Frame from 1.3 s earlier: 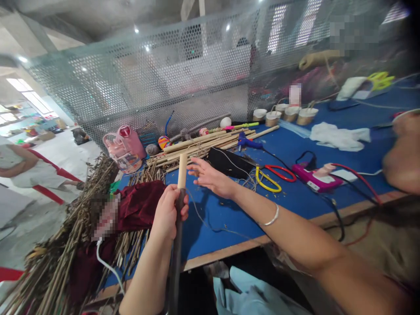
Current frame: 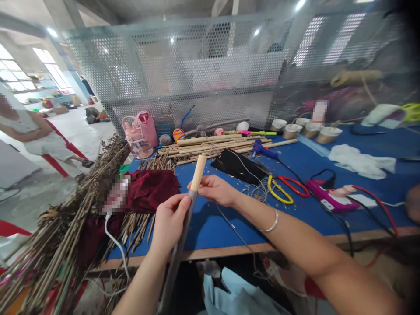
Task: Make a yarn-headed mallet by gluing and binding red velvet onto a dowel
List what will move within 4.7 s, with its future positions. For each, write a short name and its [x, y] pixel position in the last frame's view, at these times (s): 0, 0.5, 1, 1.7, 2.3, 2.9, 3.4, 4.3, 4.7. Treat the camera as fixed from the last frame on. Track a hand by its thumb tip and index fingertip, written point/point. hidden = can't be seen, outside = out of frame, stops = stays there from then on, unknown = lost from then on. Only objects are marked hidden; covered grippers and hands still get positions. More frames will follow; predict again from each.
wrapped dowel mallet with dark red head: [182, 234] [189, 233] [190, 220] [192, 218] [190, 219] [189, 229] [189, 227] [186, 233] [186, 236]
left hand: [193, 198]/[194, 203] [209, 207]/[201, 211] [199, 208]/[189, 194] [204, 209]/[194, 196] [201, 205]/[193, 197] [195, 201]/[190, 195] [202, 208]/[191, 198] [199, 206]/[188, 197] [199, 207]/[191, 200]
right hand: [195, 193]/[187, 192] [200, 200]/[194, 197] [199, 195]/[189, 192] [200, 197]/[197, 190] [200, 197]/[195, 190] [200, 198]/[192, 194] [199, 199]/[195, 191] [197, 202]/[193, 197] [200, 204]/[191, 196]

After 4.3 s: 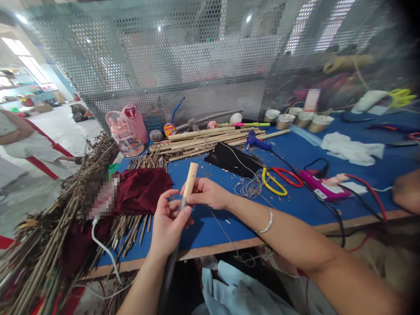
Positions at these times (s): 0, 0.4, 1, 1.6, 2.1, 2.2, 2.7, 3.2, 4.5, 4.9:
wrapped dowel mallet with dark red head: [177, 234] [178, 239] [179, 239] [178, 235] [177, 237] [177, 237] [177, 236] [178, 235] [177, 237] [196, 293]
thin grey string: [225, 232] [226, 233] [223, 234] [224, 234] [223, 233] [223, 233] [223, 234] [222, 234] [222, 236] [237, 258]
left hand: [190, 204]/[180, 195] [190, 206]/[182, 199] [187, 201]/[186, 201] [193, 207]/[176, 190] [189, 206]/[177, 194] [192, 208]/[177, 200] [190, 208]/[180, 200] [190, 206]/[182, 201] [188, 204]/[187, 202] [204, 228]/[207, 216]
right hand: [187, 201]/[184, 195] [191, 203]/[182, 194] [190, 199]/[182, 195] [188, 200]/[183, 194] [189, 201]/[182, 195] [187, 200]/[182, 194] [188, 201]/[184, 192] [189, 202]/[183, 193] [187, 202]/[185, 198] [209, 216]/[213, 224]

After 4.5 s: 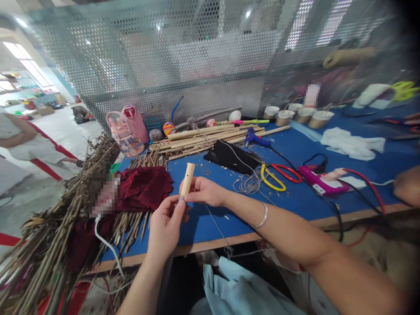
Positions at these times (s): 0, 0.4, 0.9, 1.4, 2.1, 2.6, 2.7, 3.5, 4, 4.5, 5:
wrapped dowel mallet with dark red head: [175, 231] [189, 281] hidden [237, 178] [192, 160] stops
thin grey string: [220, 230] [233, 249] [254, 215] [270, 192] [238, 224] stops
large red velvet cloth: [144, 189] [144, 189] [144, 189] [144, 189] [144, 189] [144, 189] [144, 189] [152, 190] [174, 199] [186, 193] [168, 190]
small red velvet piece: hidden hidden hidden hidden hidden hidden hidden hidden [169, 115] [211, 181] [243, 193]
yellow-handled scissors: [270, 177] [270, 177] [270, 177] [270, 177] [270, 177] [270, 177] [265, 177] [279, 173] [265, 174] [266, 179] [266, 179]
left hand: [186, 200]/[185, 198] [200, 222]/[204, 211] [247, 267]/[255, 249] [206, 152]/[213, 153] [154, 136]/[155, 122] [179, 230]/[179, 221] [174, 228]/[173, 220] [202, 185]/[201, 181] [165, 106]/[165, 118] [204, 176]/[197, 174] [193, 214]/[186, 212]
right hand: [185, 198]/[183, 195] [203, 209]/[208, 218] unknown

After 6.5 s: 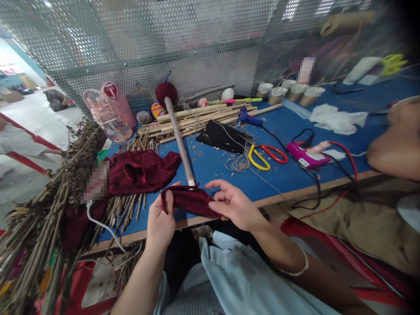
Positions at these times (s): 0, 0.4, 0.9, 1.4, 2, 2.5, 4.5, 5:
wrapped dowel mallet with dark red head: [179, 138] [179, 138] [179, 138] [179, 138] [178, 142] [181, 144] [173, 130] [173, 131]
small red velvet piece: [192, 201] [170, 213] [178, 196] [185, 207] stops
blue hot glue gun: [248, 118] [248, 118] [246, 116] [273, 90] [237, 207] [242, 204] [255, 219] hidden
left hand: [173, 188]/[179, 182] [166, 203]/[171, 201] [162, 208]/[175, 195] [164, 205]/[167, 191] [192, 171]/[190, 167] [197, 179]/[197, 171] [188, 154]/[193, 148] [188, 154]/[194, 148]
right hand: [208, 205]/[205, 189] [240, 175]/[237, 171] [250, 125]/[251, 119] [267, 102]/[261, 106] [245, 217]/[241, 223] [250, 218]/[239, 208] [259, 227]/[246, 205] unknown

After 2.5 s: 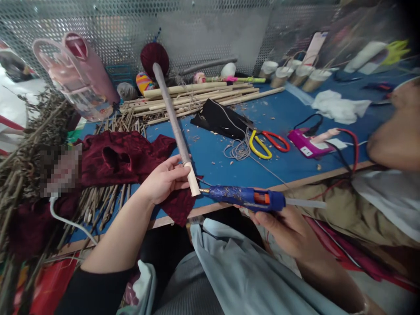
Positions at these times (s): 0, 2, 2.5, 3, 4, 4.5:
wrapped dowel mallet with dark red head: [173, 121] [162, 95] [161, 97] [163, 95] [167, 106] [170, 112]
blue hot glue gun: [246, 198] [276, 226] hidden hidden [317, 214] [244, 166]
left hand: [192, 168]/[192, 158] [183, 136]/[189, 128] [183, 135]/[190, 129] [184, 138]/[191, 129] [197, 143]/[193, 144] [199, 149]/[197, 151]
right hand: [254, 213]/[240, 201] [272, 228]/[257, 202] unknown

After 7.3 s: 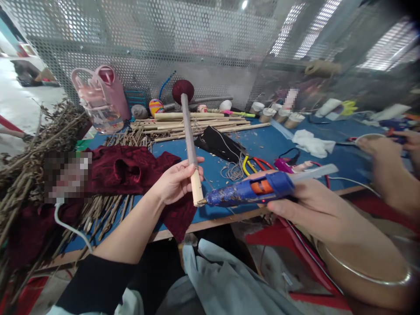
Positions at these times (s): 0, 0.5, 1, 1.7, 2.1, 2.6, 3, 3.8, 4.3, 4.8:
wrapped dowel mallet with dark red head: [189, 140] [182, 139] [175, 138] [175, 139] [175, 137] [175, 138] [175, 138] [178, 145] [182, 146] [179, 142]
blue hot glue gun: [252, 190] [257, 186] [245, 191] [230, 197] [227, 194] [227, 197] [226, 197] [262, 165] [245, 135] [250, 135]
left hand: [197, 166]/[203, 160] [191, 170]/[193, 158] [178, 157]/[181, 160] [177, 148]/[175, 166] [176, 148]/[175, 165] [177, 149]/[174, 165] [178, 149]/[174, 166] [181, 151]/[189, 163] [187, 158]/[194, 159] [189, 166]/[189, 165]
right hand: [265, 204]/[240, 190] [268, 200]/[257, 202] unknown

